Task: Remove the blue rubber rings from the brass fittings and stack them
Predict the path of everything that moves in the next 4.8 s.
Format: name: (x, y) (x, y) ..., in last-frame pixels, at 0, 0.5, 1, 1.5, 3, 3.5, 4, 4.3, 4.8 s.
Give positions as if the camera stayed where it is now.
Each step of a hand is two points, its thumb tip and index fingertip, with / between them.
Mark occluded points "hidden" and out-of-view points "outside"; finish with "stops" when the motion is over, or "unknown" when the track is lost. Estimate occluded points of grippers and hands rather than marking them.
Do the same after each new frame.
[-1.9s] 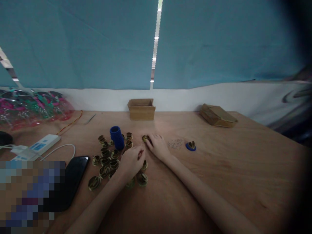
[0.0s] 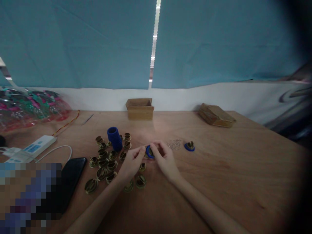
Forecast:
brass fitting: (152, 152) (152, 154) (150, 154) (151, 156) (146, 150) (147, 148) (149, 145) (151, 149) (152, 152)
left hand: (148, 147)/(154, 145) (152, 152)/(153, 145) (149, 149)/(151, 146) (148, 151)/(150, 149) (144, 145)/(144, 145) (144, 144)/(145, 143) (148, 151)/(147, 141) (150, 155)/(150, 144) (149, 150)/(151, 151)
right hand: (151, 145)/(150, 146) (153, 144)/(152, 148) (152, 145)/(154, 154) (150, 147)/(153, 157) (150, 149)/(150, 157) (152, 147)/(152, 156) (153, 146)/(153, 154) stops

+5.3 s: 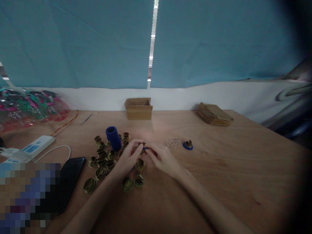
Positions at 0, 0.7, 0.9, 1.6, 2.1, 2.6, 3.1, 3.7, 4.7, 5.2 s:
small metal pin: hidden hidden hidden (169, 139) (160, 143) (154, 149) (151, 152) (146, 152) hidden hidden
left hand: (144, 145)/(145, 141) (149, 152)/(147, 145) (149, 152)/(148, 145) (149, 153)/(147, 145) (152, 158)/(148, 146) (154, 159)/(151, 146) (153, 161)/(151, 148) (148, 159)/(145, 147) (147, 159)/(145, 150) (146, 160)/(144, 151)
right hand: (148, 150)/(143, 149) (171, 145)/(172, 144) (170, 146)/(171, 145) (170, 138)/(171, 140) (161, 143)/(161, 142) (155, 147)/(156, 148) (151, 153)/(154, 155) (150, 156)/(147, 161) (152, 156)/(145, 161) (149, 158)/(145, 162)

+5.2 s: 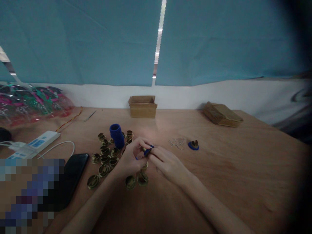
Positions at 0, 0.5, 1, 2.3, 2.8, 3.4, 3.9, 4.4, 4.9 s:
brass fitting: (148, 152) (147, 150) (148, 152) (147, 150) (147, 150) (161, 151) (201, 161) stops
blue rubber ring: (148, 150) (146, 148) (147, 150) (148, 149) (151, 151) (160, 152) (200, 164) stops
brass fitting: (145, 165) (145, 165) (145, 165) (145, 165) (145, 165) (144, 164) (144, 163) (136, 143) (135, 142)
left hand: (151, 159)/(148, 151) (150, 156)/(144, 147) (151, 157)/(146, 151) (150, 158)/(149, 148) (154, 157)/(151, 146) (154, 159)/(152, 149) (145, 168)/(143, 160) (142, 146)/(138, 142) (141, 145)/(139, 138)
right hand: (153, 158)/(149, 161) (156, 158)/(152, 156) (154, 157)/(151, 157) (152, 150)/(155, 154) (157, 145)/(159, 150) (163, 148)/(167, 154) (200, 157)/(203, 162) (159, 155)/(157, 157) (144, 165)/(141, 164)

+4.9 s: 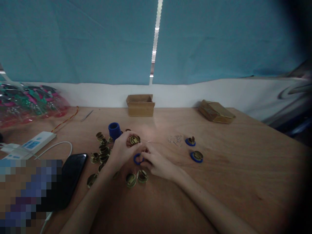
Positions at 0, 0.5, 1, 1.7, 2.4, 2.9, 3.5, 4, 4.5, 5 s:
brass fitting: (135, 140) (144, 147) (152, 151) (153, 151) (153, 153) (152, 153) (153, 153) (151, 146) stops
blue rubber ring: (138, 159) (154, 148) (151, 150) (152, 151) (152, 152) (151, 153) (152, 153) (151, 146) stops
left hand: (140, 143)/(138, 137) (148, 152)/(150, 145) (153, 153)/(155, 144) (151, 151)/(155, 142) (150, 154)/(155, 145) (149, 153)/(153, 145) (152, 154)/(153, 144) (151, 147)/(151, 141) (151, 147)/(150, 142) (151, 149)/(151, 141)
right hand: (143, 162)/(140, 162) (157, 141)/(156, 147) (153, 145)/(153, 145) (155, 142)/(156, 151) (154, 146)/(154, 153) (155, 146)/(154, 154) (154, 144)/(155, 153) (155, 143)/(154, 150) (153, 144)/(149, 146) (153, 147)/(149, 145)

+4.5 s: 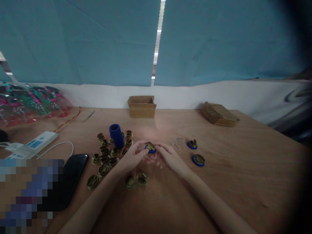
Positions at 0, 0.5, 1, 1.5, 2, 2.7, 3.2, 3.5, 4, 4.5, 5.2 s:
small metal pin: hidden hidden hidden hidden hidden hidden hidden hidden (171, 139) (161, 146) (155, 151)
left hand: (152, 149)/(151, 144) (152, 152)/(151, 143) (150, 148)/(152, 143) (149, 146)/(150, 148) (147, 145)/(149, 143) (150, 150)/(149, 141) (150, 150)/(150, 142) (150, 150)/(150, 142) (151, 151)/(150, 142) (154, 158)/(150, 143) (158, 162)/(155, 147)
right hand: (154, 146)/(150, 148) (154, 149)/(149, 147) (156, 150)/(151, 148) (155, 149)/(150, 148) (156, 149)/(152, 150) (171, 144)/(177, 144) (172, 145)/(175, 146) (173, 141)/(175, 146) (173, 138)/(179, 145) (161, 144)/(162, 148) (157, 151)/(157, 151)

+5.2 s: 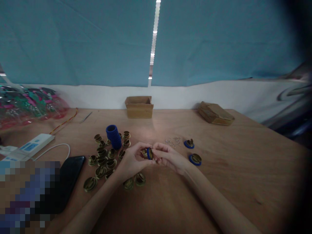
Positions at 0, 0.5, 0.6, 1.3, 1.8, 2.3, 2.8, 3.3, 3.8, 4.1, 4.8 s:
brass fitting: (148, 153) (148, 154) (148, 154) (148, 152) (149, 156) (149, 156) (148, 156) (151, 155) (144, 153) (146, 156) (179, 150)
blue rubber ring: (148, 153) (149, 154) (149, 154) (148, 153) (150, 157) (150, 157) (149, 157) (151, 157) (147, 152) (147, 156) (178, 153)
left hand: (155, 162)/(152, 147) (155, 162)/(153, 148) (155, 162)/(153, 148) (152, 160)/(152, 145) (147, 150)/(150, 148) (146, 148)/(150, 150) (145, 148)/(149, 149) (151, 155)/(150, 149) (151, 159)/(149, 149) (147, 162)/(151, 156) (145, 155)/(146, 157)
right hand: (154, 151)/(155, 151) (152, 153)/(153, 153) (152, 153)/(154, 154) (150, 154)/(157, 156) (150, 148)/(149, 156) (150, 149)/(150, 156) (149, 149)/(149, 156) (152, 154)/(152, 149) (155, 146)/(158, 147) (147, 159)/(145, 155) (180, 145)/(182, 149)

